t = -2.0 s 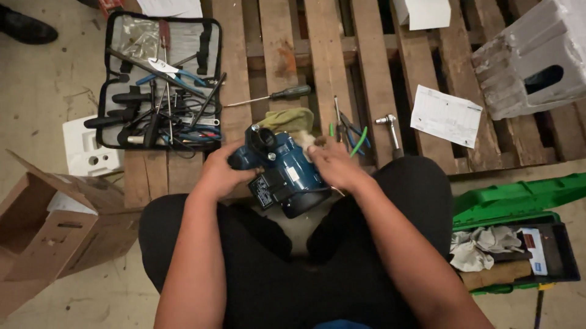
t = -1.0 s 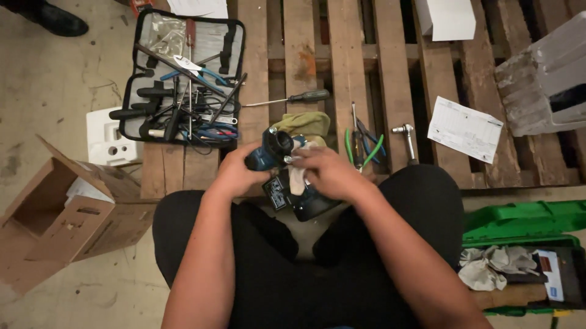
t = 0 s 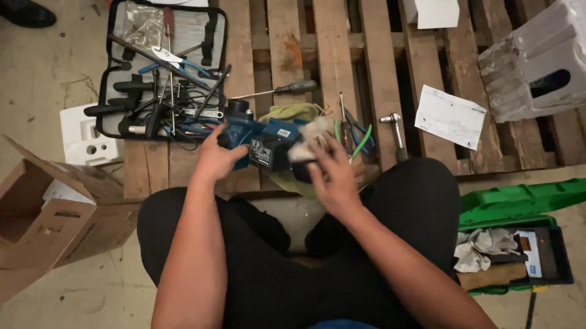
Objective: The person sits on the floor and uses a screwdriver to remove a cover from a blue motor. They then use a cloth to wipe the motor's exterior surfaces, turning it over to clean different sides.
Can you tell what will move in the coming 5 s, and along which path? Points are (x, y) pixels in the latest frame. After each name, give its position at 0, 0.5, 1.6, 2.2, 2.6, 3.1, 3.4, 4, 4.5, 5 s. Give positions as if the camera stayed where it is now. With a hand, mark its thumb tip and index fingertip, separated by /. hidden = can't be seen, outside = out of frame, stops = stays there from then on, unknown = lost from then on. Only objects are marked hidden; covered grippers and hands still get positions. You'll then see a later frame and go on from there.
blue pump motor: (268, 144) (276, 146) (288, 142) (294, 156) (286, 158) (286, 147) (289, 138) (289, 130) (276, 128) (295, 125)
off-white wiping cloth: (309, 139) (327, 129) (333, 123) (330, 131) (300, 133) (313, 151) (313, 136) (302, 137) (313, 118) (337, 125)
left hand: (250, 150)/(230, 127) (249, 150)/(227, 129) (270, 146)/(245, 127) (275, 162)/(259, 131) (275, 164)/(259, 132) (278, 158)/(262, 128) (283, 150)/(260, 133) (278, 138)/(254, 129) (265, 126)/(241, 122) (274, 103)/(259, 94)
right hand: (312, 164)/(316, 146) (335, 138)/(341, 148) (339, 116)/(336, 121) (347, 115)/(335, 121) (314, 166)/(298, 148) (286, 181)/(292, 152) (295, 180)/(307, 143) (294, 161)/(289, 136) (305, 152)/(309, 113) (328, 138)/(341, 114)

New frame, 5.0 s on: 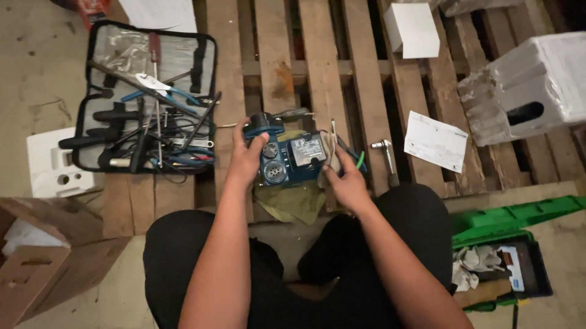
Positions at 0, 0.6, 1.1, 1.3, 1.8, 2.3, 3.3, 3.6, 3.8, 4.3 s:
blue pump motor: (288, 154) (288, 161) (287, 176) (283, 176) (287, 154) (288, 146) (292, 158) (293, 157) (290, 152) (295, 158)
off-white wiping cloth: (330, 154) (332, 144) (315, 148) (307, 136) (313, 172) (312, 169) (315, 126) (313, 126) (295, 142) (302, 151)
left hand: (268, 133)/(251, 122) (265, 133)/(271, 143) (286, 145)/(267, 158) (281, 139)/(255, 153) (270, 116)/(247, 134) (271, 118)/(249, 127) (288, 140)/(267, 146) (281, 140)/(267, 141) (270, 140)/(269, 133) (281, 135)/(266, 124)
right hand: (322, 167)/(333, 143) (333, 159)/(333, 144) (319, 158)/(307, 160) (311, 154)/(309, 161) (308, 194)/(311, 176) (310, 190)/(306, 177) (316, 151)/(310, 143) (316, 151)/(311, 147) (299, 172)/(288, 159) (315, 177)/(309, 164)

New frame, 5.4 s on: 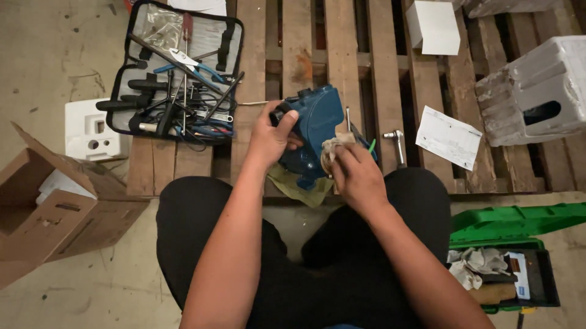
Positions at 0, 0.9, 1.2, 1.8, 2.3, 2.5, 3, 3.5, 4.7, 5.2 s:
blue pump motor: (311, 133) (308, 126) (307, 129) (306, 130) (308, 134) (307, 139) (301, 144) (295, 150) (290, 163) (284, 160)
off-white wiping cloth: (335, 149) (312, 180) (316, 184) (297, 181) (288, 198) (317, 204) (334, 168) (327, 172) (316, 174) (316, 161)
left hand: (293, 112)/(287, 106) (282, 107)/(279, 104) (283, 109)/(279, 105) (279, 111)/(276, 108) (285, 120)/(280, 111) (283, 120)/(279, 111) (263, 119)/(268, 116) (261, 117)/(269, 123) (252, 128)/(269, 122) (252, 119)/(262, 119)
right hand: (331, 161)/(333, 150) (320, 178)/(326, 173) (329, 177)/(333, 176) (298, 179)/(307, 182) (295, 179)/(299, 190) (320, 194)/(328, 193) (323, 196)/(329, 180) (319, 177)/(317, 170) (314, 175)/(316, 165) (313, 167)/(315, 159)

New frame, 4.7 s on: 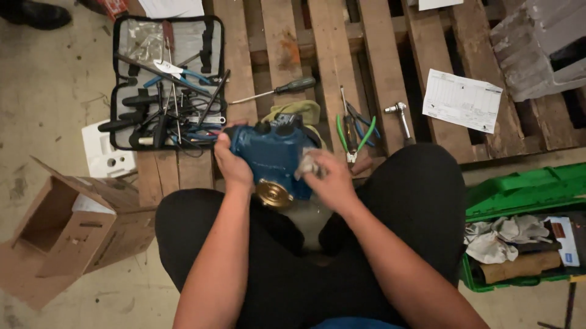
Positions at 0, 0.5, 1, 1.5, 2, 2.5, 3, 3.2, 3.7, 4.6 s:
off-white wiping cloth: (307, 166) (304, 153) (317, 156) (308, 160) (310, 139) (309, 147) (302, 170) (300, 180) (309, 162) (309, 129)
left hand: (226, 133)/(245, 123) (224, 124)/(238, 121) (226, 123)/(240, 121) (222, 124)/(230, 119) (223, 126)/(232, 121) (225, 130)/(241, 121) (222, 128)/(238, 125) (225, 131)/(244, 128) (223, 132)/(239, 124) (227, 146)/(247, 131)
right hand: (304, 168)/(305, 157) (301, 160)/(302, 152) (311, 164)/(314, 157) (307, 163)/(309, 157) (306, 153)/(305, 145) (306, 159)/(307, 154) (299, 165)/(304, 168) (299, 169)/(297, 148) (312, 158)/(312, 151) (308, 138)/(312, 126)

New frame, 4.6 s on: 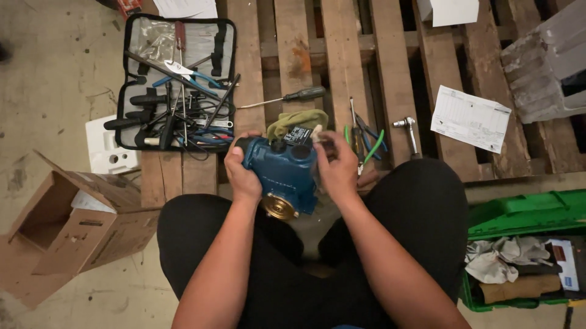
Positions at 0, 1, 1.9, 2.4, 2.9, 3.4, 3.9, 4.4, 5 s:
blue pump motor: (284, 172) (283, 171) (291, 159) (295, 153) (289, 160) (289, 156) (297, 148) (291, 145) (284, 148)
off-white wiping cloth: (319, 136) (327, 132) (301, 149) (284, 160) (287, 129) (293, 149) (297, 163) (307, 152) (317, 146)
left hand: (238, 148)/(259, 135) (240, 148)/(258, 135) (260, 132)/(261, 128) (261, 132)/(263, 122) (267, 132)/(266, 127) (267, 132)/(266, 127) (267, 130)/(262, 130) (252, 127)/(253, 133) (265, 137)/(254, 141)
right hand: (317, 145)/(321, 134) (329, 136)/(334, 135) (308, 140)/(307, 118) (288, 164)/(282, 146) (278, 140)/(268, 133) (291, 153)/(288, 149) (299, 162)/(297, 157) (305, 174)/(305, 160) (320, 162)/(331, 155)

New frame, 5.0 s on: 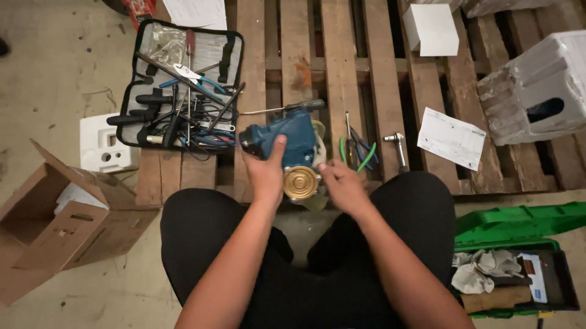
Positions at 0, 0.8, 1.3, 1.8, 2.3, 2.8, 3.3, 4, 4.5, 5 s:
blue pump motor: (289, 152) (284, 157) (283, 152) (281, 155) (286, 160) (288, 167) (288, 161) (285, 155) stops
off-white wiping cloth: (320, 154) (314, 162) (318, 166) (312, 161) (318, 157) (317, 156) (321, 152) (319, 159) (316, 141) (314, 149)
left hand: (274, 140)/(260, 144) (280, 138)/(251, 143) (273, 133)/(248, 142) (264, 136)/(249, 137) (278, 140)/(256, 136) (279, 145)/(257, 138) (276, 140)/(251, 139) (270, 134)/(245, 140) stops
right hand: (321, 169)/(332, 163) (315, 181)/(318, 158) (319, 166)/(320, 153) (313, 174)/(314, 165) (317, 165)/(314, 160) (316, 168)/(312, 164) (320, 170)/(317, 163) (319, 178)/(317, 171) (321, 169)/(314, 155) (326, 165)/(317, 160)

